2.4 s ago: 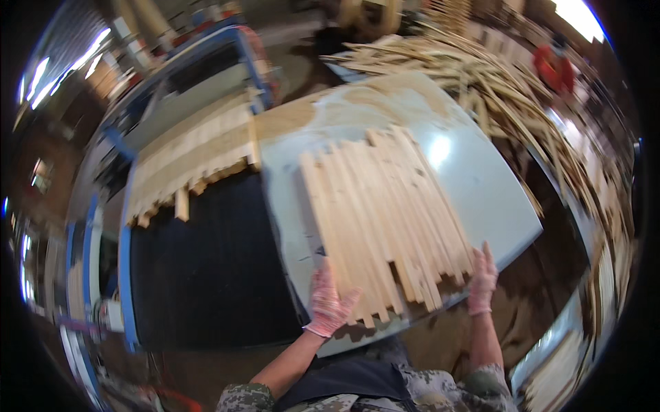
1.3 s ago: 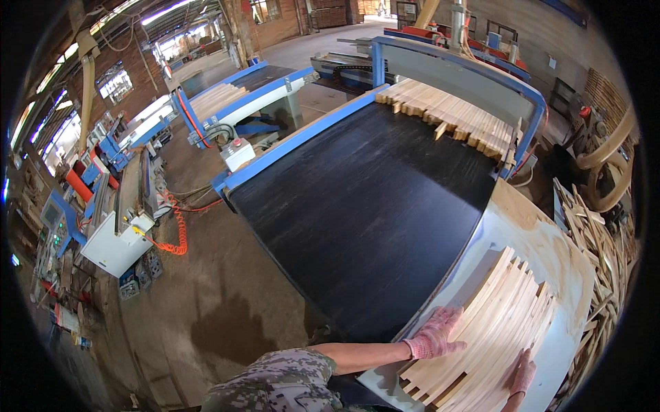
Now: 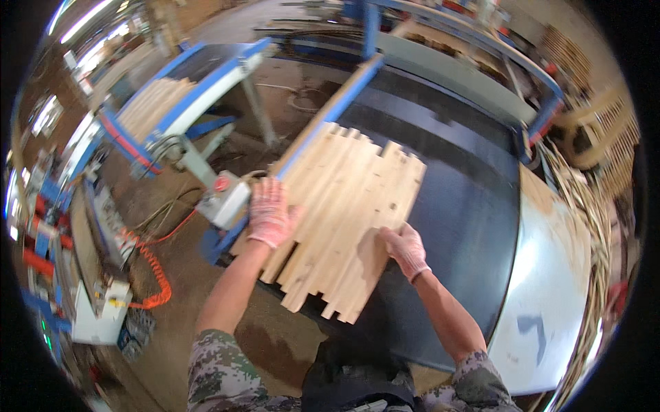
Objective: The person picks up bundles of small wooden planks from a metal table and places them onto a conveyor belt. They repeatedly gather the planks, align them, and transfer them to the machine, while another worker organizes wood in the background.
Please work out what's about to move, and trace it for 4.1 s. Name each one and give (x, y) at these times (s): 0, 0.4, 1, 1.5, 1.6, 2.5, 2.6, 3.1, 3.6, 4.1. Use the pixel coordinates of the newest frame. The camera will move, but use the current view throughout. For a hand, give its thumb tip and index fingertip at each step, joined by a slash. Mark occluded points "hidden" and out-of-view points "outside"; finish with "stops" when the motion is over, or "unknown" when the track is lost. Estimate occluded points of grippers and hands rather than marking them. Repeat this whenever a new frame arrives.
bundle of pale wooden planks: (335, 216) (351, 209) hidden hidden hidden hidden hidden hidden hidden hidden
left hand: (302, 205)/(281, 180) (293, 201)/(296, 177) outside outside outside outside outside outside outside outside
right hand: (384, 233)/(386, 235) (384, 302)/(388, 303) outside outside outside unknown

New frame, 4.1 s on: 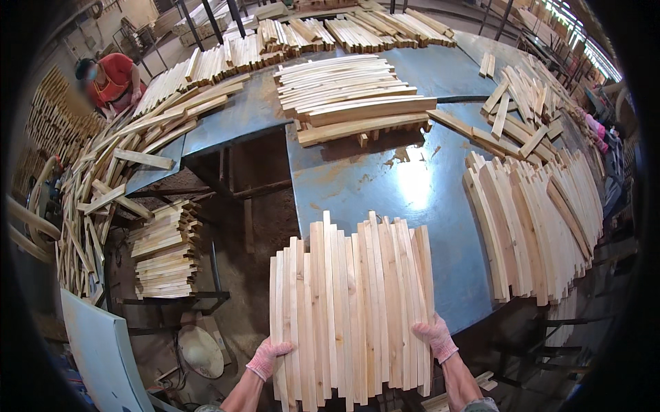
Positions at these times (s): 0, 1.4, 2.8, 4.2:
right hand: (416, 324)/(418, 310) outside/(126, 406) unknown

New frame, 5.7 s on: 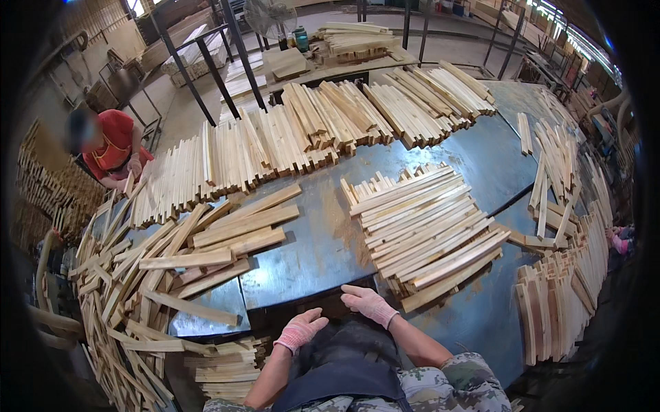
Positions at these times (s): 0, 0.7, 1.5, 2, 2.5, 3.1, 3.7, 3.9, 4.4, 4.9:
small bunch of tan wooden planks: (359, 108) (359, 108) (359, 108) (359, 108) (359, 108) (359, 108) (348, 112) (346, 113) (341, 121) (325, 143)
bundle of thin yellowish wooden planks: (320, 113) (320, 113) (311, 117) (302, 121) (311, 125) (296, 137) (300, 151) (300, 154) (296, 147) (303, 134)
left hand: (327, 320)/(319, 311) (303, 223)/(302, 224) (305, 159)/(302, 160) (301, 133)/(283, 133) (302, 145)/(284, 137) (285, 165)/(276, 156) (287, 181)/(276, 170) (285, 182)/(275, 172) (283, 174)/(270, 162) (342, 150)/(326, 154)
right hand: (344, 297)/(343, 289) (323, 158)/(334, 152) (311, 141)/(319, 125) (297, 154)/(306, 141) (337, 139)/(351, 130) (310, 157)/(319, 157) (362, 126)/(379, 117) (357, 133)/(372, 120) (350, 147)/(356, 147) (344, 172)/(350, 171)

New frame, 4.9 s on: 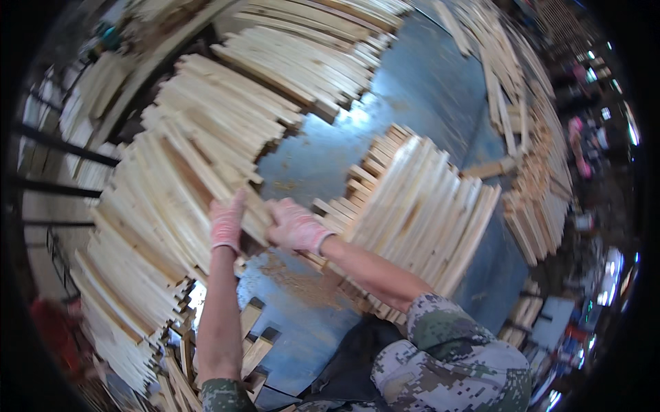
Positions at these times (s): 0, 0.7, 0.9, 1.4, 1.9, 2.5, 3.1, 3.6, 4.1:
small bunch of tan wooden planks: (214, 183) (210, 173) (221, 174) (224, 183) (395, 178) (443, 186) stops
left hand: (246, 190)/(225, 197) (238, 180)/(195, 184) (242, 181)/(207, 185) (238, 184)/(235, 185) (360, 229)/(361, 180) (442, 187)/(455, 168) (311, 214)/(283, 187) (153, 268)/(146, 271) (164, 246)/(154, 252)
right hand: (274, 227)/(277, 212) (246, 240)/(259, 205) (280, 250)/(284, 213) (453, 255)/(458, 252) (465, 258)/(476, 255) (458, 252)/(459, 249) (448, 240)/(453, 222) (218, 193)/(227, 180) (209, 203)/(218, 179)

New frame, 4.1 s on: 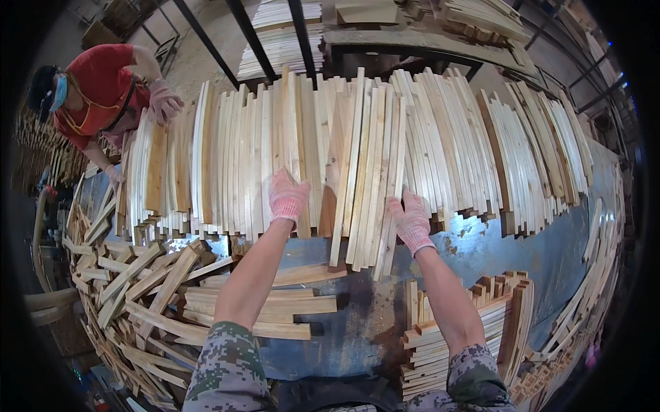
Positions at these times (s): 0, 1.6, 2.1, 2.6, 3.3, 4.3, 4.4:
bundle of thin yellowish wooden planks: (369, 175) outside outside (220, 405) (224, 398) (229, 400) (229, 401)
single wooden plank: (291, 134) hidden hidden hidden (225, 395) (220, 395) (216, 391)
left hand: (307, 181)/(286, 172) outside outside (235, 410)/(229, 408) (246, 399)/(247, 402) stops
right hand: (390, 198)/(406, 185) outside/(191, 409) outside/(233, 404) (232, 401)/(228, 386) (236, 396)/(230, 385) (230, 402)/(226, 393) (227, 396)/(220, 385)

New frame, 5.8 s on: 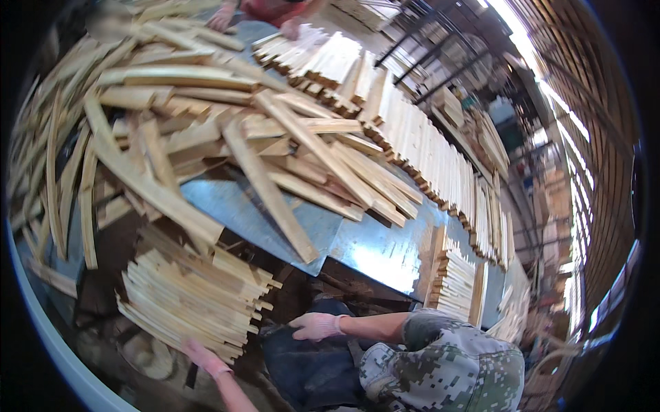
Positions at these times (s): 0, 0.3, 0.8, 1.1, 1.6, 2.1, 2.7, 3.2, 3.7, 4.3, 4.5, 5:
bundle of pale wooden planks: (412, 142) (412, 142) (412, 142) (412, 142) (413, 148) (412, 188) (397, 193) (403, 208) (365, 227) outside outside hidden
left hand: (191, 337)/(185, 333) (294, 285)/(293, 278) (390, 173)/(373, 159) (381, 162)/(365, 150) (384, 160)/(376, 154) (376, 220)/(365, 213) (392, 179)/(376, 167) (404, 197)/(386, 180) (384, 288)/(333, 256) outside unknown
right hand: (298, 337)/(295, 329) (365, 281)/(360, 273) (423, 205)/(435, 201) (421, 201)/(433, 196) (421, 195)/(435, 193) (413, 257)/(426, 250) (420, 212)/(417, 216) (429, 229)/(426, 226) (443, 252)/(437, 231) outside outside unknown

